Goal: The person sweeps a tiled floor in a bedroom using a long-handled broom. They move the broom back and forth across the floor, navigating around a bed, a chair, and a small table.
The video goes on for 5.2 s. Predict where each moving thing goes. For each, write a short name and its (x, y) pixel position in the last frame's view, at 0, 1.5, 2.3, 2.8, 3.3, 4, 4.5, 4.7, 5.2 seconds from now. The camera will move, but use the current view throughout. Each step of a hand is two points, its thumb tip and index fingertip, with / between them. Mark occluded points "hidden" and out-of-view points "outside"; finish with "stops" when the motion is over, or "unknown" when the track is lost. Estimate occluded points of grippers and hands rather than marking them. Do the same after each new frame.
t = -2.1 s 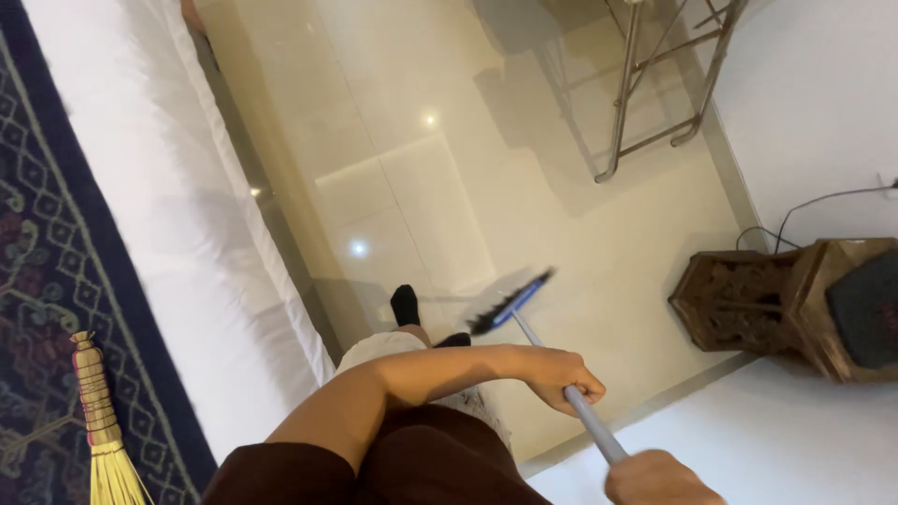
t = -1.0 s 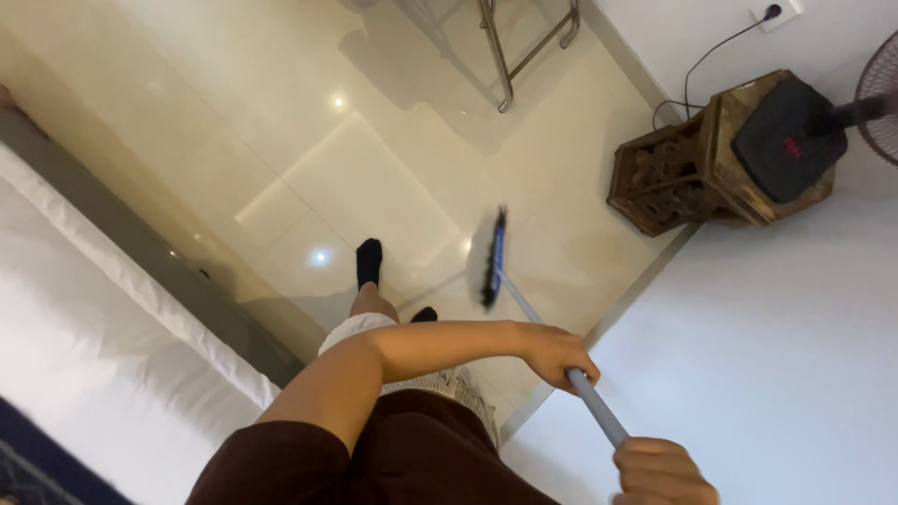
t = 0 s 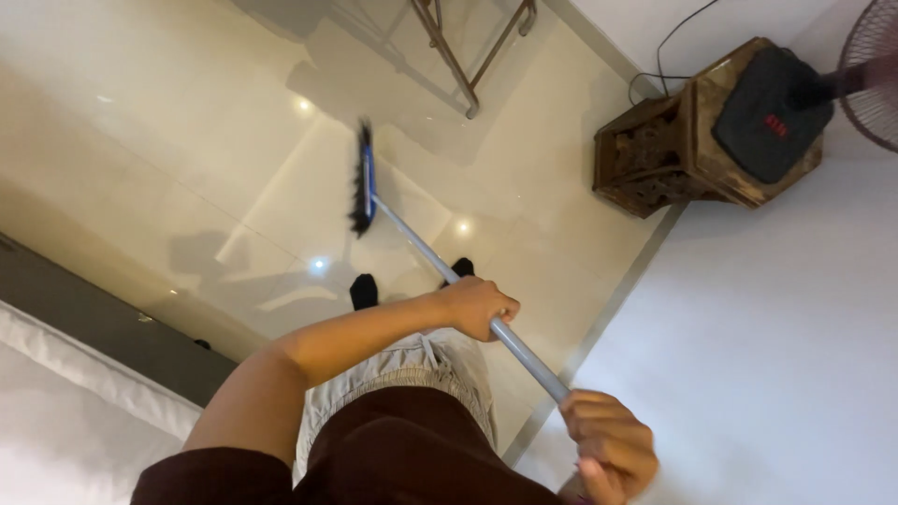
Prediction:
long-handled broom with grey pole, blue head and black bristles: (439, 265) (588, 228) (535, 187) (269, 98) (272, 87) outside outside outside outside
left hand: (492, 332)/(495, 323) (581, 270)/(581, 269) (558, 246)/(567, 240) (347, 169)/(339, 158) (391, 161)/(381, 158) (397, 19)/(388, 22) (398, 18)/(390, 6) (381, 15)/(371, 6) outside
right hand: (573, 462)/(581, 470) (597, 307)/(626, 317) (537, 259)/(577, 262) (307, 147)/(357, 169) (249, 102)/(303, 108) outside outside outside outside

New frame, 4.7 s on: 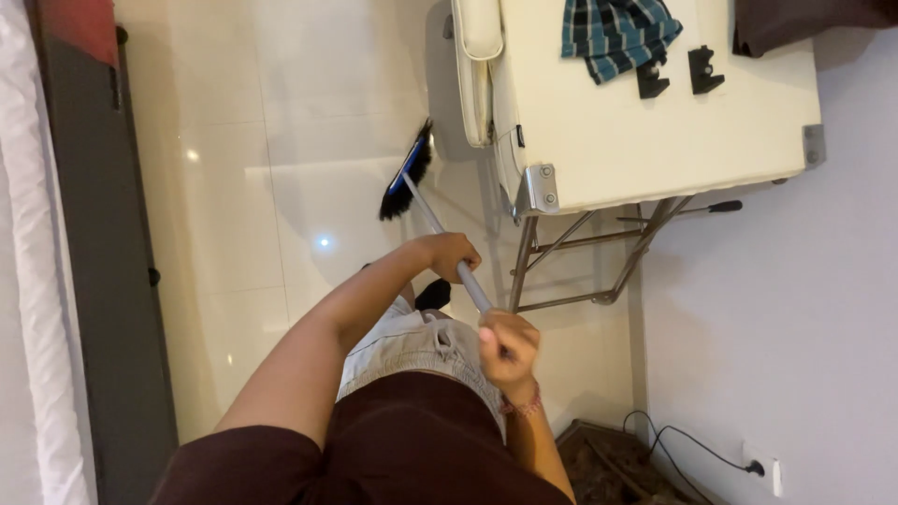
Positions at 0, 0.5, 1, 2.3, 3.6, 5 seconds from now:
long-handled broom with grey pole, blue head and black bristles: (438, 229) (494, 311) (357, 75) outside outside outside
left hand: (463, 284)/(463, 273) (501, 348)/(498, 340) (405, 157)/(400, 152) outside outside outside
right hand: (488, 330)/(493, 350) (479, 342)/(521, 349) (363, 135)/(387, 153) outside outside outside

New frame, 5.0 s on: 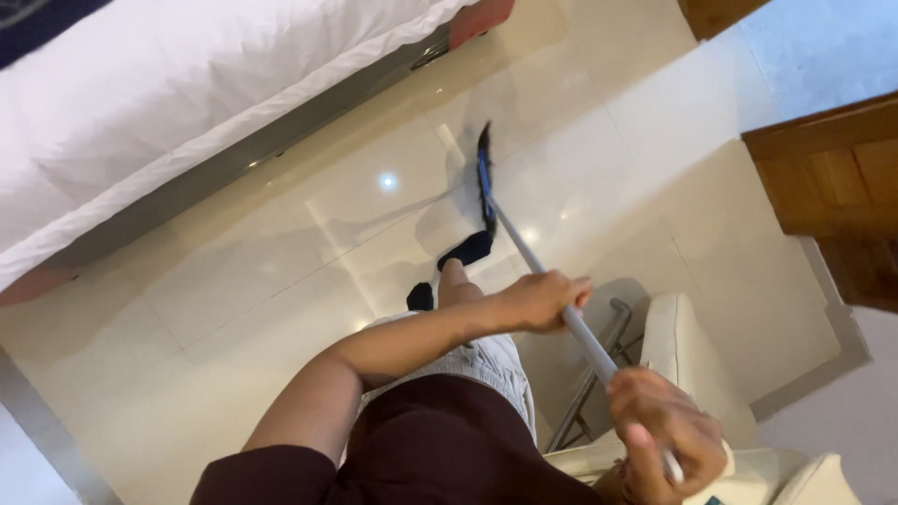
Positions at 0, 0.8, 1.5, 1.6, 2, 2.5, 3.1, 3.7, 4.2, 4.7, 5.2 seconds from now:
long-handled broom with grey pole, blue head and black bristles: (535, 264) (606, 170) (446, 89) (419, 92) (571, 69) (535, 41) (707, 67) outside outside outside outside
left hand: (570, 322)/(573, 310) (622, 235)/(623, 215) (489, 179)/(490, 161) (461, 175)/(462, 160) (575, 158)/(582, 139) (553, 153)/(550, 138) (683, 157)/(686, 141) (690, 60)/(693, 49) outside outside outside
right hand: (628, 420)/(629, 450) (693, 208)/(692, 219) (588, 100)/(590, 120) (545, 104)/(548, 126) (625, 91)/(610, 114) (700, 62)/(688, 94) (814, 57)/(822, 99) outside outside outside outside

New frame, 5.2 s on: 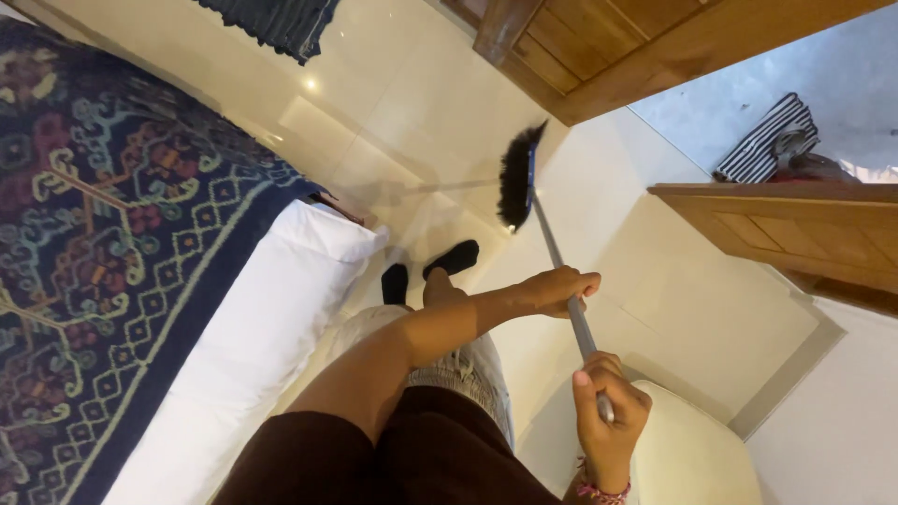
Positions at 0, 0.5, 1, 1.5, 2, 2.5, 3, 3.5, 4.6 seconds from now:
long-handled broom with grey pole, blue head and black bristles: (557, 261) (474, 255) (584, 204) (432, 33) (625, 143) (618, 273) (654, 223) (672, 312) (784, 176)
left hand: (578, 306)/(581, 296) (520, 295)/(528, 285) (585, 266)/(592, 258) (455, 139)/(464, 133) (567, 228)/(583, 223) (538, 345)/(546, 337) (561, 256)/(570, 250) (582, 384)/(585, 366) (649, 245)/(652, 235)
right hand: (579, 376)/(586, 406) (645, 351)/(651, 381) (607, 313)/(633, 346) (531, 95)/(549, 138) (614, 171)/(606, 196) (638, 338)/(598, 341) (674, 264)/(651, 263) outside/(693, 500) (858, 262)/(825, 269)

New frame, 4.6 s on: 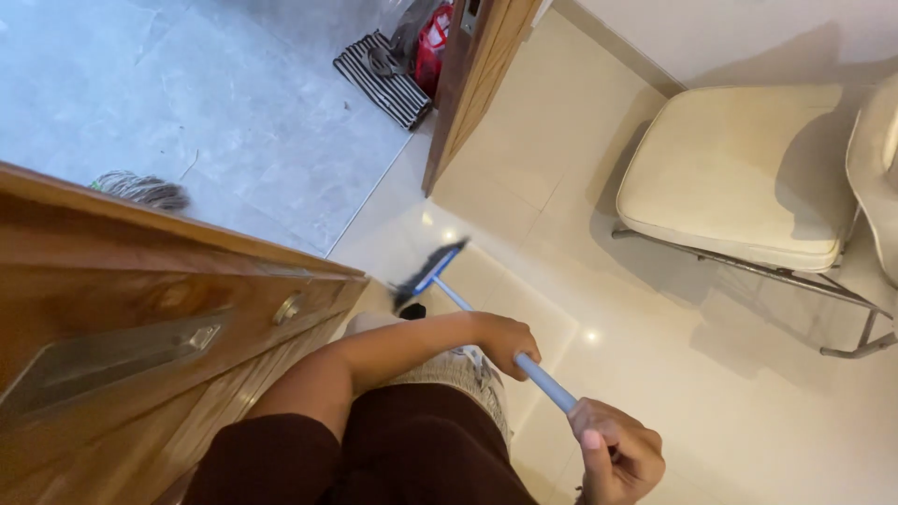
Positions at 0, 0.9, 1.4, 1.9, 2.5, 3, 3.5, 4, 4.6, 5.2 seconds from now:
long-handled broom with grey pole, blue head and black bristles: (464, 304) (424, 266) (382, 243) (446, 310) (434, 305) outside (511, 481) outside (533, 348) (543, 311)
left hand: (518, 372)/(509, 367) (471, 315)/(462, 310) (416, 284)/(416, 280) (503, 372)/(491, 364) (459, 352)/(458, 348) outside (464, 487)/(469, 481) outside (484, 385)/(496, 367) (499, 342)/(504, 335)
right hand: (580, 424)/(588, 458) (533, 372)/(536, 401) (437, 315)/(446, 335) (561, 463)/(561, 484) (544, 481)/(531, 502) outside outside outside (539, 435)/(542, 458) (672, 446)/(654, 469)

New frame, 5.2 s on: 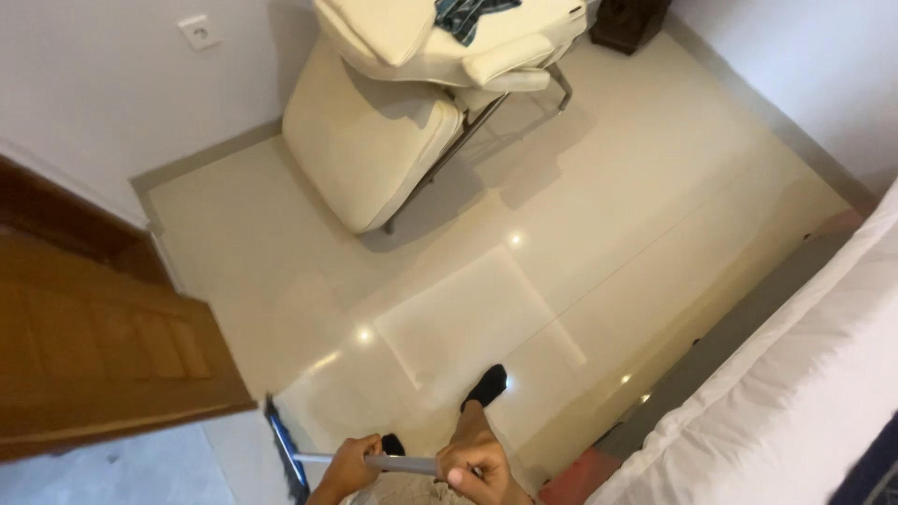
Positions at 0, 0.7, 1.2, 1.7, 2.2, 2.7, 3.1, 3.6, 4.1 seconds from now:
long-handled broom with grey pole, blue head and black bristles: (328, 459) (609, 253) (602, 216) (683, 113) (743, 60) outside outside outside outside
left hand: (379, 466)/(374, 459) (619, 300)/(608, 292) (638, 228)/(630, 217) (677, 175)/(671, 166) (722, 121)/(719, 119) (762, 22)/(758, 13) outside (617, 37)/(618, 36) outside
right hand: (445, 471)/(465, 491) (631, 333)/(646, 344) (630, 295)/(625, 296) (733, 109)/(745, 122) (847, 18)/(851, 27) outside outside outside outside

